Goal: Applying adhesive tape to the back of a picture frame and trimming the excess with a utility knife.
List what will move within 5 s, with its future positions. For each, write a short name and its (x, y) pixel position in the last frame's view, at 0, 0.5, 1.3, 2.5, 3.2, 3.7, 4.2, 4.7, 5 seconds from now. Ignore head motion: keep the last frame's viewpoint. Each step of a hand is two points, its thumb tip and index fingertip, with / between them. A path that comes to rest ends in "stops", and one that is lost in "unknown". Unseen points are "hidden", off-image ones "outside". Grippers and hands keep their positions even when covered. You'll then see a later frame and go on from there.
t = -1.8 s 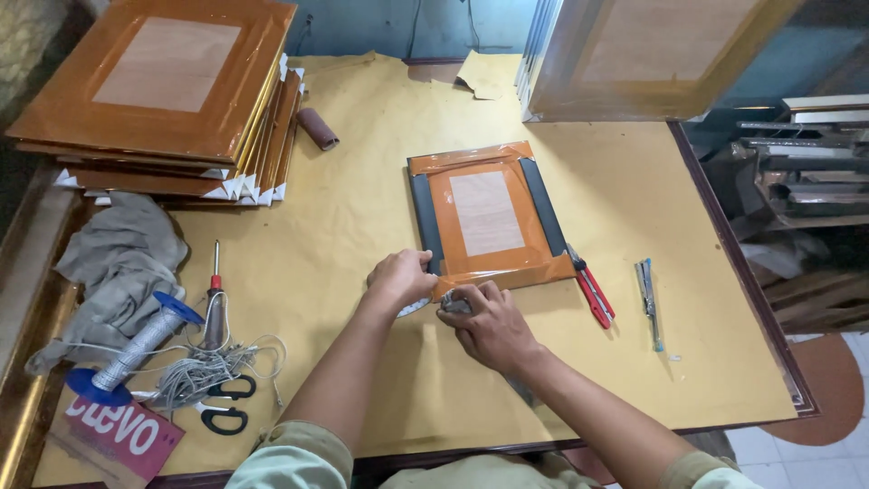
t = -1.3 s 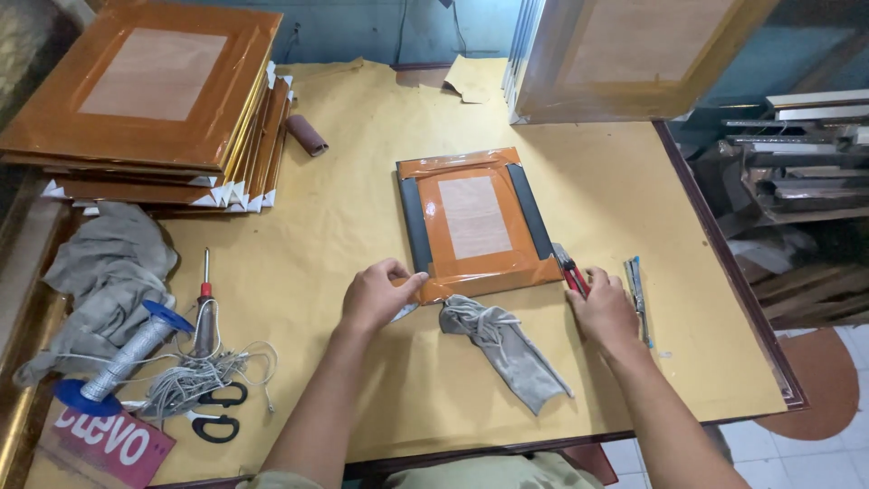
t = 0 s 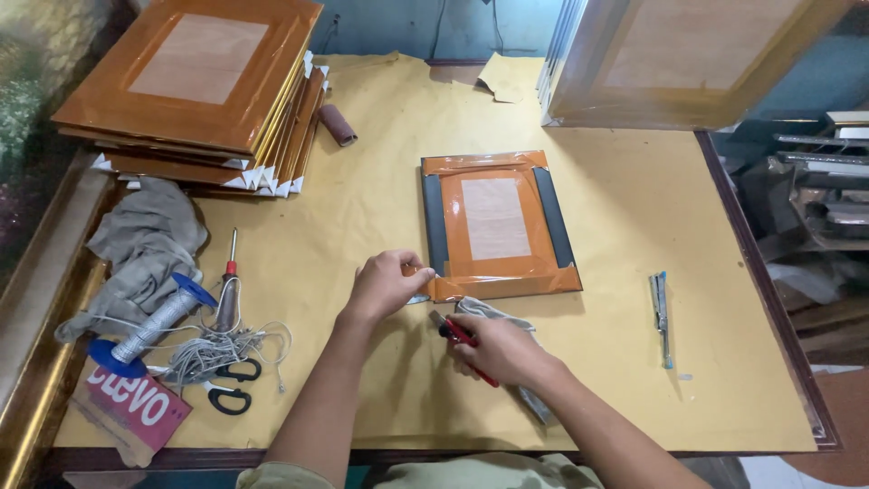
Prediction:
small picture frame with taped back: (497, 221) (493, 222) (465, 228) stops
roll of brown tape: (414, 285) (370, 271) (438, 281) (455, 274) (423, 283) (380, 290) (392, 293) stops
red utility knife: (463, 340) (426, 248) (574, 286) hidden hidden (602, 322) stops
left hand: (430, 273)/(425, 277) (366, 253)/(365, 261) (455, 272)/(452, 278) (428, 266)/(436, 273) (393, 276)/(406, 270) (398, 294)/(375, 271) (412, 304)/(397, 281) stops
right hand: (453, 352)/(444, 324) (426, 277)/(438, 253) (574, 307)/(591, 284) (520, 235)/(515, 237) (540, 234)/(537, 235) (557, 244)/(557, 235) (548, 262)/(579, 230) (546, 265)/(582, 233) (559, 264)/(588, 236)

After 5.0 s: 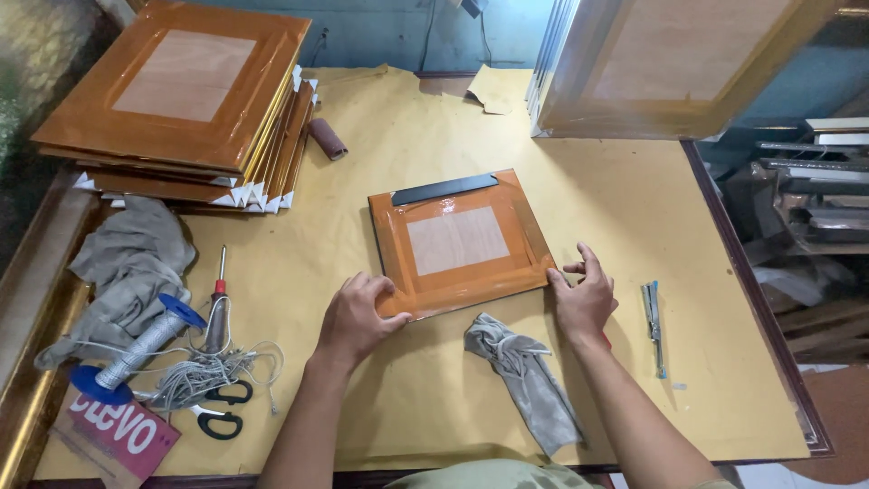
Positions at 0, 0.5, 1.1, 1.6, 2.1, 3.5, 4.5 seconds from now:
small grey wiping cloth: (524, 378) (524, 378) (524, 378) (524, 378) (524, 378) (525, 336) (466, 322)
right hand: (551, 273)/(579, 246) (528, 294)/(534, 266) (527, 292)/(536, 265) (527, 292)/(537, 264) (527, 292)/(536, 264) (514, 299)/(507, 273) (425, 320)/(414, 297)

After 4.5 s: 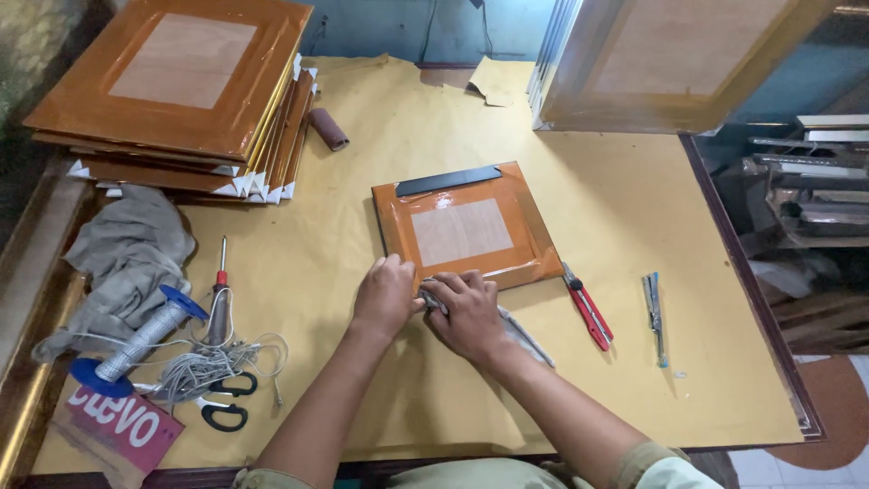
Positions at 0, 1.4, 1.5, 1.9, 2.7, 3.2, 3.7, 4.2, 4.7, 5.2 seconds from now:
roll of brown tape: (409, 293) (406, 291) (408, 291) (407, 292) (400, 297) (381, 304) (382, 305) (387, 295) stops
red utility knife: (588, 310) (588, 310) (588, 310) (588, 310) (588, 310) (588, 310) (588, 310) (591, 291) (440, 308) (431, 311)
small grey wiping cloth: (475, 312) (548, 303) (549, 301) (511, 302) (490, 313) (474, 309) (480, 337) (494, 360) stops
left hand: (419, 305)/(406, 281) (418, 304)/(404, 285) (420, 305)/(405, 287) (422, 303)/(405, 283) (416, 310)/(405, 286) (390, 312)/(375, 294) (394, 315)/(377, 293) (413, 309)/(395, 279) stops
right hand: (434, 310)/(424, 288) (528, 248)/(527, 232) (522, 243)/(522, 228) (467, 293)/(453, 273) (437, 313)/(426, 304) (417, 305)/(405, 297) (435, 349)/(417, 335) (579, 288)/(595, 285) (431, 305)/(432, 288) (424, 314)/(424, 295)

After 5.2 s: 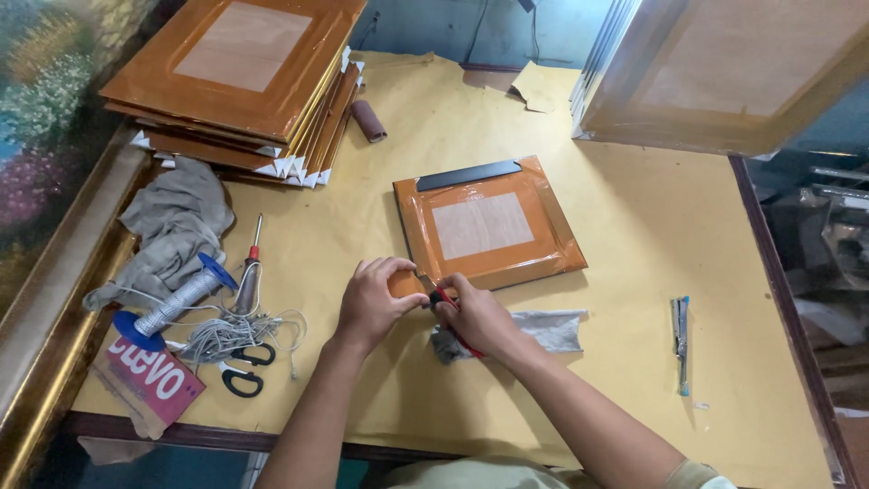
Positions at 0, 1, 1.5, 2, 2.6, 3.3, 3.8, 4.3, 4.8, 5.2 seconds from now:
small picture frame with taped back: (485, 225) (478, 227) (465, 221) (476, 215) (493, 240) stops
roll of brown tape: (403, 284) (357, 283) (342, 277) (415, 258) (473, 290) (484, 300) (457, 307) (426, 294) (399, 301) (398, 299)
red utility knife: (444, 300) (416, 247) (521, 257) (488, 274) (531, 339) (556, 349) stops
left hand: (426, 302)/(415, 269) (385, 286)/(361, 260) (372, 280)/(345, 254) (428, 265)/(411, 271) (489, 323)/(477, 306) (483, 315)/(476, 317) (435, 288)/(431, 305) (447, 293)/(422, 303) (414, 295)/(403, 301) (415, 312)/(401, 284)
right hand: (440, 308)/(443, 290) (407, 271)/(421, 241) (537, 281)/(520, 256) (490, 294)/(486, 260) (525, 321)/(525, 314) (511, 275)/(504, 290) (537, 260)/(528, 268) (557, 239)/(552, 247) (582, 241)/(575, 248) (574, 269)/(575, 264)

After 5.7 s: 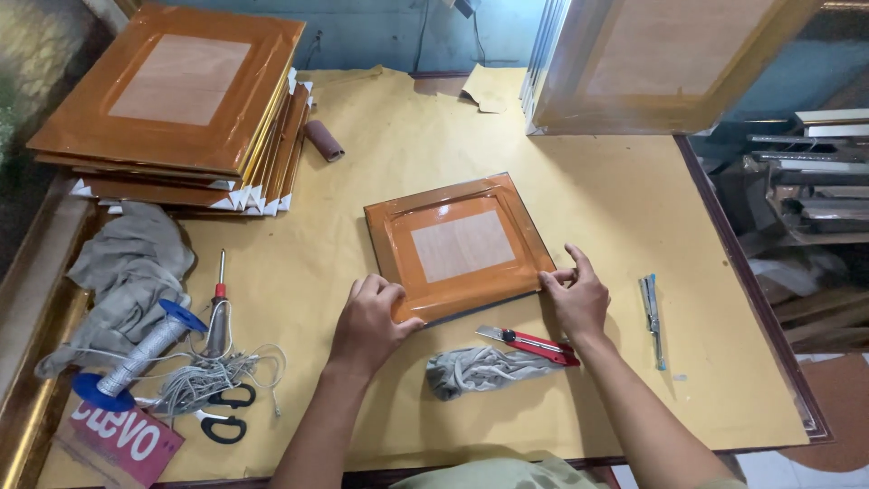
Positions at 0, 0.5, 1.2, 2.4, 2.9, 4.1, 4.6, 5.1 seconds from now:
roll of brown tape: (399, 311) (403, 307) (401, 308) (385, 313) (391, 315) (390, 313) (389, 314) (376, 321)
small grey wiping cloth: (489, 369) (489, 369) (489, 369) (489, 369) (462, 365) (435, 320) (428, 314) (387, 327)
left hand: (419, 327)/(401, 301) (418, 327)/(404, 302) (417, 325)/(402, 298) (400, 325)/(388, 307) (403, 322)/(391, 307) (402, 319)/(388, 305) (402, 321)/(389, 305) (383, 332)/(369, 313)
right hand: (544, 276)/(566, 246) (543, 277)/(570, 248) (530, 285)/(534, 264) (526, 286)/(533, 261) (454, 368)/(433, 354) (438, 321)/(423, 301) (447, 316)/(434, 308) (412, 325)/(401, 327)

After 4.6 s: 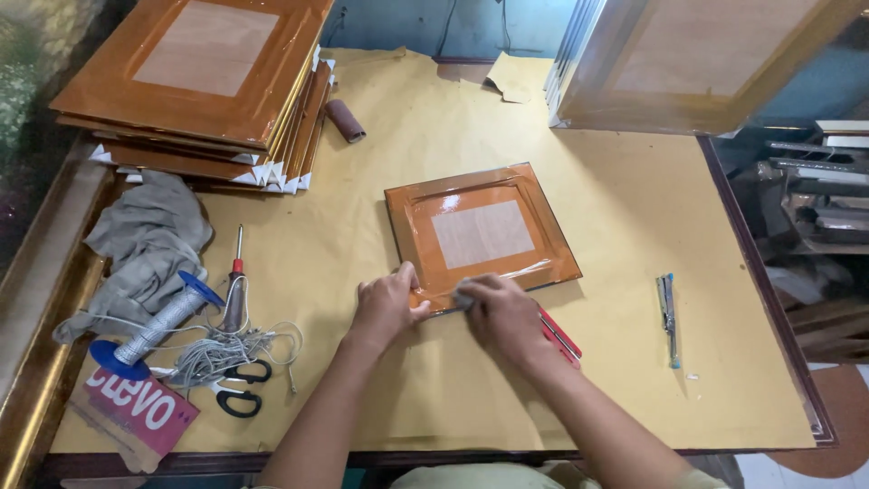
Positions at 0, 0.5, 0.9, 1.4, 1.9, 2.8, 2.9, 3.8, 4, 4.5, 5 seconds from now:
roll of brown tape: (413, 299) (401, 305) (397, 303) (398, 308) (400, 306) (405, 301) (406, 301) (441, 299) (504, 314) (502, 303) (296, 334)
red utility knife: (558, 333) (558, 333) (558, 333) (558, 333) (566, 333) (443, 305) (440, 304) (574, 321) (596, 360) stops
small grey wiping cloth: (468, 299) (437, 307) (440, 313) (446, 360) (532, 388) stops
left hand: (426, 306)/(413, 290) (408, 316)/(394, 296) (410, 312)/(396, 294) (406, 330)/(396, 295) (408, 327)/(404, 293) (422, 316)/(412, 285) (423, 316)/(413, 284) (464, 308)/(434, 323) (521, 344)/(519, 328) (514, 333)/(510, 328) (386, 311)/(359, 294)
right hand: (472, 304)/(459, 294) (439, 310)/(428, 311) (426, 315)/(410, 305) (457, 356)/(436, 315) (557, 362)/(566, 362) (444, 320)/(454, 327) (437, 319)/(449, 329) (569, 331)/(581, 311) (558, 349)/(527, 313) (603, 307)/(567, 312) (565, 259)/(572, 251)

